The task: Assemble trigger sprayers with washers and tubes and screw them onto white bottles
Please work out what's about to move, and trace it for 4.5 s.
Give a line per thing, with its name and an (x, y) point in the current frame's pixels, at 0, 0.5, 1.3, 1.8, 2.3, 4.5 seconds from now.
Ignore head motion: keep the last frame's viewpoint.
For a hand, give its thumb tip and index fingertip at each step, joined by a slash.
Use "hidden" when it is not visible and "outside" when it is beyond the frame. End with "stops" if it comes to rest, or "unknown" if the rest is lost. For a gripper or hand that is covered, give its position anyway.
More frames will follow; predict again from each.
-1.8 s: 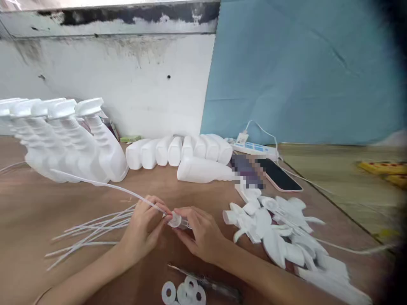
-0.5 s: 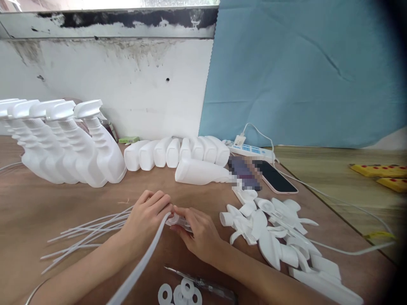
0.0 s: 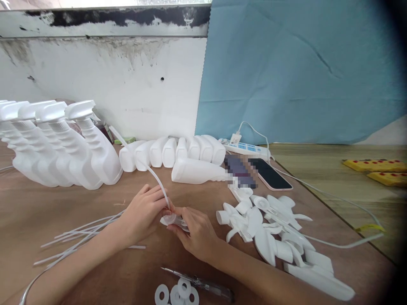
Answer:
white trigger sprayer head: (173, 220) (171, 218) (174, 220) (171, 218) (185, 206) (370, 173)
thin white dip tube: (145, 164) (147, 167) (155, 169) (151, 165) (168, 148) hidden
white plastic bottle: (129, 156) (129, 156) (129, 156) (129, 156) (129, 156) (139, 180)
left hand: (166, 206)/(170, 213) (165, 205)/(170, 212) (164, 207)/(169, 213) (166, 205)/(167, 210) (126, 170)/(130, 148) (95, 183)/(107, 179)
right hand: (170, 227)/(171, 215) (171, 225)/(172, 214) (170, 225)/(171, 213) (170, 229)/(174, 210) (182, 209)/(189, 203) (304, 179)/(286, 174)

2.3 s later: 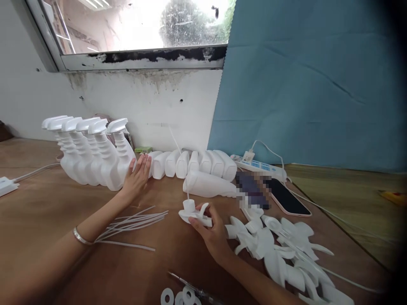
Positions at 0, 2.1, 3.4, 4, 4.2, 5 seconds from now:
white trigger sprayer head: (195, 215) (352, 201) (231, 189) (226, 201) (225, 193) (224, 199)
white plastic bottle: (146, 163) (155, 186) (171, 184) (166, 195) (169, 196) (164, 203)
left hand: (145, 176)/(150, 157) (122, 184)/(130, 181) (142, 198)/(137, 185) (136, 189)/(145, 187) (138, 195)/(143, 191) (137, 207)/(143, 190)
right hand: (192, 217)/(198, 213) (297, 200)/(285, 194) (219, 192)/(224, 183) (222, 205)/(216, 190) (219, 202)/(219, 187) (214, 203)/(228, 207)

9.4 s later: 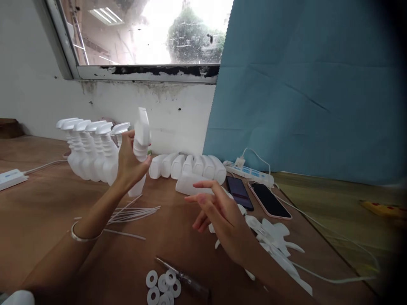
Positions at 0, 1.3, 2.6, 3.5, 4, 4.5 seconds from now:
white trigger sprayer head: (142, 125) (135, 131) stops
white trigger sprayer head: hidden hidden hidden (189, 231) (176, 221) (173, 237)
white ring washer: hidden hidden hidden (147, 248) (170, 225) hidden
left hand: (146, 159)/(140, 139) (142, 144)/(135, 139) (113, 254)/(137, 237) (146, 247)/(147, 251) (173, 225)/(169, 225) (173, 234)/(170, 231)
right hand: (199, 191)/(193, 188) (184, 206)/(182, 199) (210, 219)/(199, 215) (190, 240)/(178, 227) (178, 212)/(175, 219) (183, 236)/(175, 228)

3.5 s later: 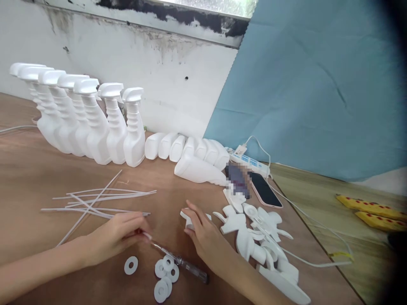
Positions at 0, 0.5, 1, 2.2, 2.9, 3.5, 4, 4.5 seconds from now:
white trigger sprayer head: (193, 219) (180, 208) (176, 225) (177, 230) (174, 231) (177, 229) (178, 229) (179, 225)
white ring washer: (147, 236) (173, 212) hidden (180, 230) (177, 230) (176, 228) (176, 228) (178, 222)
left hand: (147, 235)/(147, 238) (177, 213)/(171, 211) (176, 222)/(172, 218) (177, 244)/(174, 224) (176, 241)/(175, 235) (175, 239)/(176, 236) (177, 236)/(179, 227) (168, 220)/(173, 209)
right hand: (193, 228)/(181, 214) (183, 199)/(178, 206) (187, 225)/(180, 216) (191, 226)/(184, 219) (177, 245)/(176, 233) (183, 234)/(177, 235) (180, 237)/(181, 225) (182, 233)/(182, 219)

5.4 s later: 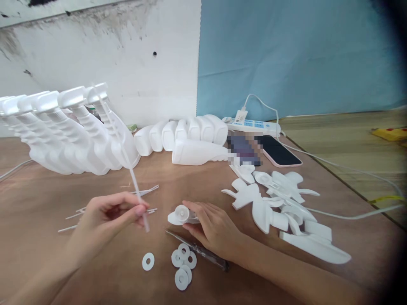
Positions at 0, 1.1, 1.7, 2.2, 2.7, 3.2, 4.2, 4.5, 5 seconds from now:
white trigger sprayer head: (182, 216) (185, 215) (184, 218) (187, 221) (183, 218) (185, 216) (204, 197) stops
thin white dip tube: (126, 159) (158, 165) (166, 156) (152, 169) (167, 169) (171, 168) (154, 166) (151, 178) (150, 172)
white plastic bottle: (144, 140) (144, 140) (144, 140) (144, 140) (144, 140) (144, 140) (69, 170) (70, 170) (55, 172)
left hand: (143, 211)/(143, 218) (179, 208)/(181, 206) (182, 209)/(178, 213) (179, 210)/(170, 214) (161, 183)/(162, 165) (141, 155)/(141, 135) outside/(24, 174) outside/(26, 177) outside/(11, 180)
right hand: (187, 223)/(183, 207) (186, 222)/(183, 206) (184, 225)/(182, 209) (184, 225)/(182, 210) (188, 225)/(186, 208) (192, 224)/(189, 204) (199, 199)/(203, 195) stops

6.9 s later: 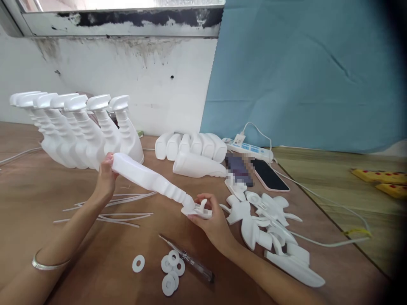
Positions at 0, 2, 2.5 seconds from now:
right hand: (191, 214)/(199, 199) (190, 215)/(200, 209) (189, 220)/(199, 204)

